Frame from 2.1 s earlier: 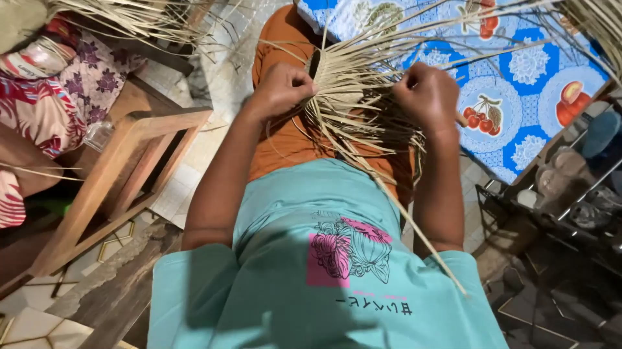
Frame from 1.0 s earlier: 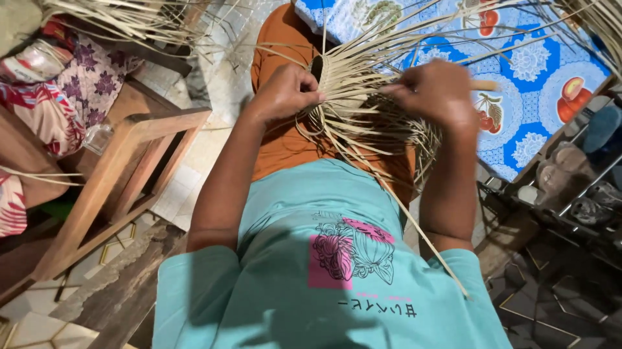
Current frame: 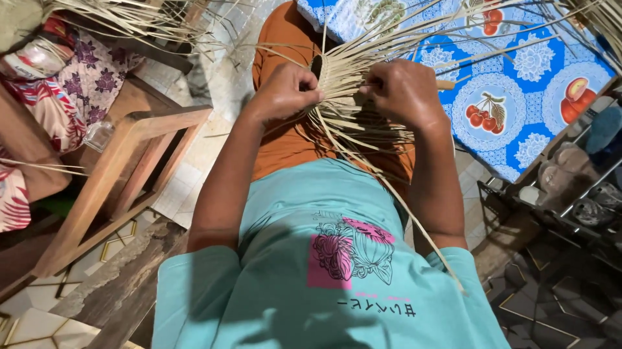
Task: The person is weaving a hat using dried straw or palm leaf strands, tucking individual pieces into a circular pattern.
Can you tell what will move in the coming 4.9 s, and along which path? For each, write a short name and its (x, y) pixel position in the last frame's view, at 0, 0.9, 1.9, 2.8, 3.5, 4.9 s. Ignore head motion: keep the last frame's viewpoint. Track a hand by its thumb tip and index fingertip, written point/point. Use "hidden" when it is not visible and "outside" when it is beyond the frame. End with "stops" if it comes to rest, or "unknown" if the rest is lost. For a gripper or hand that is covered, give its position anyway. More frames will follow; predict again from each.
partly woven straw hat: (344, 80) (338, 75) stops
wooden-handled awl: (443, 85) (420, 86) (420, 87) (510, 88) (430, 108) (416, 86)
left hand: (319, 98)/(314, 101) (324, 95)/(322, 88) (299, 77)/(315, 85) (311, 83)/(319, 82) (317, 77)/(319, 89) (315, 99)/(319, 85)
right hand: (362, 91)/(371, 87) (347, 88)/(354, 86) (350, 84)/(357, 84) (434, 15)/(447, 17) (351, 92)/(342, 102) (339, 93)/(338, 90)

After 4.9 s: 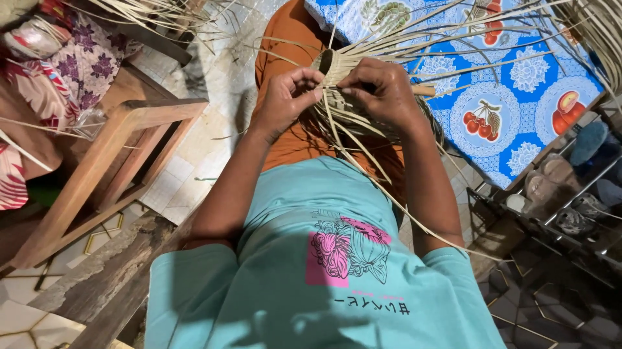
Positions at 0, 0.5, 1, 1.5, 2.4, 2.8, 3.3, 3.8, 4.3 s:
partly woven straw hat: (342, 70) (340, 69) (340, 69) (344, 86) (340, 85) (341, 79) (341, 79) (338, 83) (334, 80)
wooden-handled awl: (421, 90) (414, 87) (412, 103) (412, 103) (412, 103) (412, 103) (412, 103) (412, 103) (407, 100)
left hand: (320, 97)/(325, 82) (325, 91)/(321, 96) (322, 98)/(325, 102) (318, 104)/(318, 111) (297, 91)/(295, 102) (337, 101)/(337, 97) (334, 109)/(332, 108) (306, 106)/(308, 104) (306, 105)/(310, 102)
right hand: (344, 92)/(343, 89) (333, 94)/(340, 88) (331, 87)/(328, 84) (418, 35)/(412, 40) (356, 89)/(360, 98) (339, 104)/(345, 105) (340, 109)/(343, 113) (344, 106)/(344, 103) (338, 98)/(345, 95)

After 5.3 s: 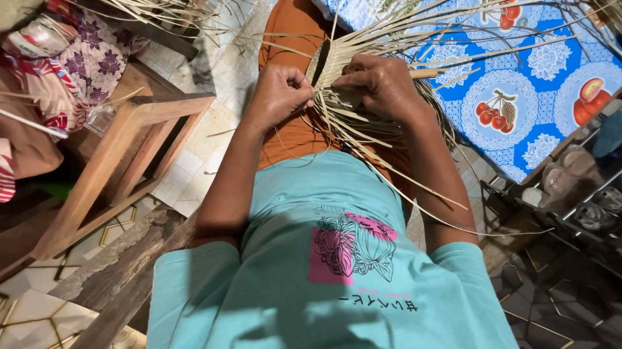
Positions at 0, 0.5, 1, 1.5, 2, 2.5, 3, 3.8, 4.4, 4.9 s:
partly woven straw hat: (337, 68) (335, 67) (335, 65) (337, 64) (351, 63) stops
wooden-handled awl: (422, 74) (422, 73) (426, 80) (419, 91) (429, 103) hidden hidden hidden hidden hidden
left hand: (310, 96)/(309, 95) (306, 95)/(307, 97) (306, 93)/(309, 91) (310, 90)/(309, 93) (328, 88)/(325, 82) (331, 90)/(323, 79) (324, 92)/(328, 71) (322, 91)/(321, 92) (325, 94)/(326, 94) (329, 91)/(331, 91)
right hand: (349, 88)/(336, 83) (346, 93)/(330, 87) (346, 91)/(328, 86) (346, 95)/(333, 93) (362, 75)/(352, 69) (340, 90)/(345, 89) (333, 87)/(345, 89) (345, 89)/(345, 91) stops

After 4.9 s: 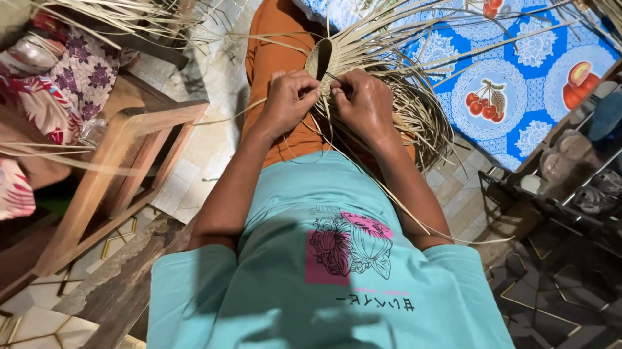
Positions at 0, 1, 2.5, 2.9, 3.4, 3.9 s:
wooden-handled awl: hidden (420, 99) (439, 75) hidden hidden hidden
right hand: (335, 94)/(338, 90) (358, 83)/(360, 80) (385, 66)/(383, 66) (335, 85)/(341, 86) (338, 91)/(344, 91) (348, 94)/(347, 92)

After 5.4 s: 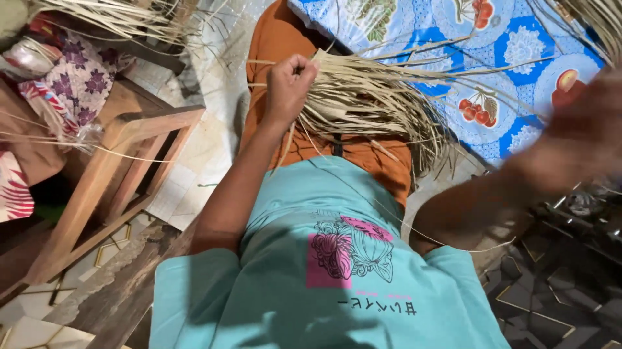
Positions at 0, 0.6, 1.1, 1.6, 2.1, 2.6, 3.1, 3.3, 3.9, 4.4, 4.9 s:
partly woven straw hat: (340, 83) (323, 89) (336, 81) (334, 78) (335, 77) (335, 76) (333, 74) (333, 72) (333, 73) (337, 82) (332, 79)
wooden-handled awl: hidden hidden (390, 127) (388, 123) (387, 119) (385, 108) (388, 103) (387, 100) (366, 100) stops
left hand: (315, 64)/(313, 74) (306, 82)/(309, 88) (312, 97)/(313, 95) (312, 95)/(317, 94) (316, 93)/(318, 95) (314, 92)/(317, 95) (314, 106)/(319, 96) (316, 108)/(316, 106) (324, 107)/(322, 108) (321, 94)/(321, 103) (312, 86)/(319, 92)
right hand: (578, 126)/(598, 88) (337, 81)/(331, 78) (351, 107)/(337, 110) (349, 99)/(332, 98) (348, 99)/(331, 102) (340, 97)/(333, 99) (338, 95)/(337, 96) (338, 95)/(337, 96) (329, 105)/(342, 109) (422, 47)/(414, 97) (342, 101)/(340, 108)

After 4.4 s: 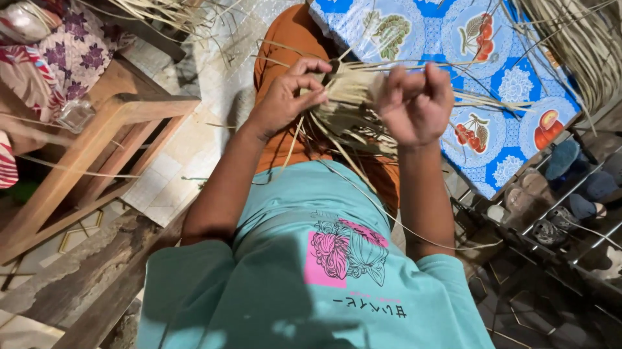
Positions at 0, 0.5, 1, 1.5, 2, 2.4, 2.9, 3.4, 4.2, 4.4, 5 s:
partly woven straw hat: (348, 87) (342, 84) (348, 89) (345, 83) (350, 87) (346, 83) (346, 82) (343, 82) (335, 83) (336, 82) (337, 77)
wooden-handled awl: (398, 108) (398, 108) (398, 108) (398, 108) (398, 108) (398, 108) (398, 108) (398, 108) (398, 108) (424, 107) (430, 106)
left hand: (328, 97)/(326, 105) (320, 87)/(326, 95) (319, 113)/(320, 115) (332, 104)/(330, 98) (298, 107)/(297, 106) (330, 90)/(322, 88) (330, 102)/(332, 104) (316, 111)/(315, 112) (306, 98)/(302, 94) (309, 101)/(304, 100) (313, 97)/(307, 99)
right hand: (436, 67)/(421, 114) (348, 106)/(347, 113) (438, 37)/(421, 29) (332, 100)/(333, 101) (369, 99)/(368, 101) (352, 97)/(351, 102) (342, 101)/(342, 104) (339, 115)/(336, 115) (346, 103)/(344, 100) (344, 104)/(348, 101) (342, 94)/(340, 92)

